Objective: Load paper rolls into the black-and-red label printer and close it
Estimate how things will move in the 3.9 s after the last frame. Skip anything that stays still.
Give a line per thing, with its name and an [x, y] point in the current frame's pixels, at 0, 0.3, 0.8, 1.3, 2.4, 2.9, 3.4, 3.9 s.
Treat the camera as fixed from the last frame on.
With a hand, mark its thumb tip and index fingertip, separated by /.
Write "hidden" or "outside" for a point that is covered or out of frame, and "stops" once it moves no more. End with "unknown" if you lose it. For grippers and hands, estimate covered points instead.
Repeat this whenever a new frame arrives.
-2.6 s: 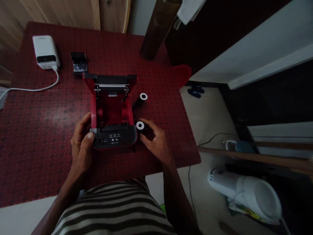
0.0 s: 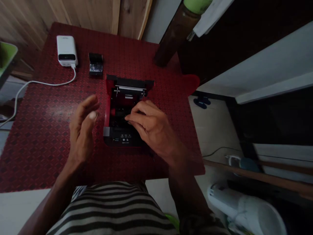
black paper roll with white end: [122, 115] [123, 122] hidden hidden hidden [124, 116] [119, 115] [125, 113]
left hand: [96, 109]/[96, 96] [103, 68]/[108, 85] [112, 120]/[110, 103] [111, 120]/[107, 104] [109, 128]/[107, 112] [108, 127]/[106, 111] [111, 132]/[107, 112] [112, 131]/[109, 111]
right hand: [129, 117]/[123, 126] [132, 131]/[119, 133] [131, 135]/[119, 133] [130, 138]/[122, 128] [131, 144]/[147, 123] [136, 144]/[146, 124] [122, 112]/[114, 113] [128, 113]/[123, 114]

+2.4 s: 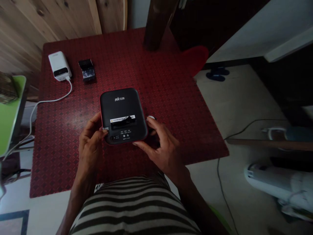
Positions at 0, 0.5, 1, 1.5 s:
right hand: [134, 139]/[144, 116] [137, 139]/[142, 116] [121, 110]/[113, 113] [124, 110]/[120, 113]

